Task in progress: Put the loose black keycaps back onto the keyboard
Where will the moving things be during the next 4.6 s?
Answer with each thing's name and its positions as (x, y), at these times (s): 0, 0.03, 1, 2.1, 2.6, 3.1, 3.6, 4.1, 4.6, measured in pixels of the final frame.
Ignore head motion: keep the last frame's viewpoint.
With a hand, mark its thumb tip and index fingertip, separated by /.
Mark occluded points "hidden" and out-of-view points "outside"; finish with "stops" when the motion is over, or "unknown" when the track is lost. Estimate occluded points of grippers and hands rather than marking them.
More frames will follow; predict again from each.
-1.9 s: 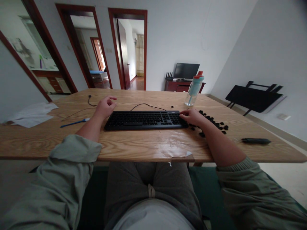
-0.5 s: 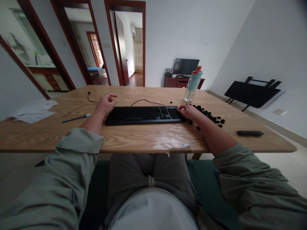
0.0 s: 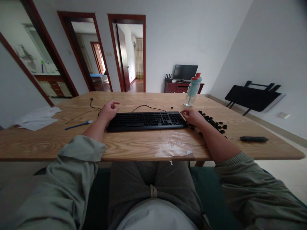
black keycap: hidden hidden hidden hidden hidden hidden (200, 106) (160, 109) (158, 111)
left hand: (118, 107)/(119, 104) (118, 107)/(119, 104) (118, 107)/(119, 105) (119, 108)/(120, 107) (119, 108)/(120, 107) (121, 108)/(121, 108) (123, 108)/(123, 107) (159, 112)/(157, 107) (157, 114)/(157, 111)

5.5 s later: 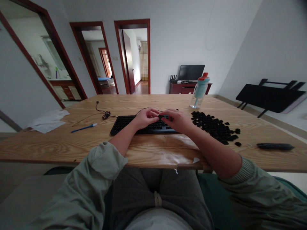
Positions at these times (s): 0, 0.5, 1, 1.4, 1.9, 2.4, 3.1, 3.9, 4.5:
black keycap: (160, 117) (160, 126) (159, 127) (160, 128) (160, 128) (159, 129) (159, 129) (160, 130) hidden
left hand: (160, 120)/(160, 115) (159, 127)/(160, 125) (156, 128)/(159, 128) (157, 128)/(158, 127) (157, 129)/(158, 129) (156, 129)/(158, 128) (157, 129)/(159, 128) (158, 130)/(157, 130) (152, 121)/(155, 120)
right hand: (163, 119)/(159, 116) (162, 126)/(160, 126) (163, 128)/(159, 128) (164, 128)/(160, 128) (164, 129)/(160, 129) (163, 129)/(160, 129) (164, 129)/(160, 129) (164, 132)/(160, 129) (165, 130)/(159, 127)

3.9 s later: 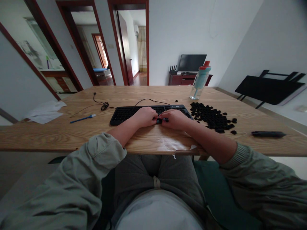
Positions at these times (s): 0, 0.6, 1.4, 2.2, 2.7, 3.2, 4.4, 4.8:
left hand: (157, 120)/(156, 120) (151, 111)/(154, 110) (149, 109)/(151, 108) (147, 109)/(149, 108) (147, 109)/(149, 108) (147, 109)/(150, 108) (164, 108)/(163, 101) (161, 107)/(163, 104)
right hand: (163, 122)/(159, 119) (163, 120)/(158, 116) (180, 103)/(177, 101) (216, 106)/(216, 106) (201, 103)/(197, 101) unknown

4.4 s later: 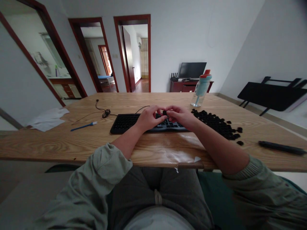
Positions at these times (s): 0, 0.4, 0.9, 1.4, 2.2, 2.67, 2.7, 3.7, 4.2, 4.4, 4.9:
black keycap: (165, 113) (164, 113) (113, 117) (113, 123) (120, 120) (146, 119) (145, 119) (120, 123) (119, 127) (119, 127) (132, 122)
left hand: (165, 117)/(165, 110) (162, 117)/(164, 113) (115, 119)/(115, 117) (112, 125)/(113, 123) (120, 122)/(120, 120) (146, 121)/(144, 118) (146, 121)/(144, 119) (121, 124)/(120, 122) (119, 129)/(119, 128) (119, 129)/(119, 128) (132, 125)/(131, 123)
right hand: (166, 112)/(165, 112) (166, 113)/(167, 113) (162, 123)/(162, 120) (165, 123)/(164, 121) (189, 103)/(188, 102) (191, 107)/(189, 107) (190, 107)/(189, 107) (185, 112)/(185, 114) (184, 114)/(184, 115) stops

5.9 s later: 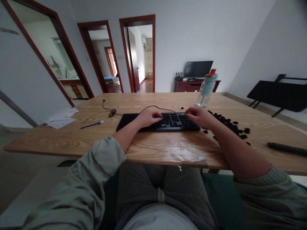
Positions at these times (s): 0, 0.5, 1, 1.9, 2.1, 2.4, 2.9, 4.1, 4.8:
black keycap: (162, 118) (168, 119) (168, 118) hidden hidden hidden hidden (145, 108) (124, 118)
left hand: (160, 120)/(161, 118) (167, 119)/(167, 119) (167, 119)/(168, 118) (133, 108)/(135, 107) (125, 110)/(126, 109) (126, 110)/(127, 109) (126, 111)/(127, 109) (146, 112)/(146, 108) (124, 120)/(124, 119)
right hand: (187, 115)/(185, 116) (187, 117)/(184, 116) (186, 117)/(183, 117) (171, 118)/(169, 119) (171, 119)/(169, 118) (171, 119)/(169, 118) (170, 117)/(168, 116) (146, 111)/(141, 104) (164, 117)/(160, 110)

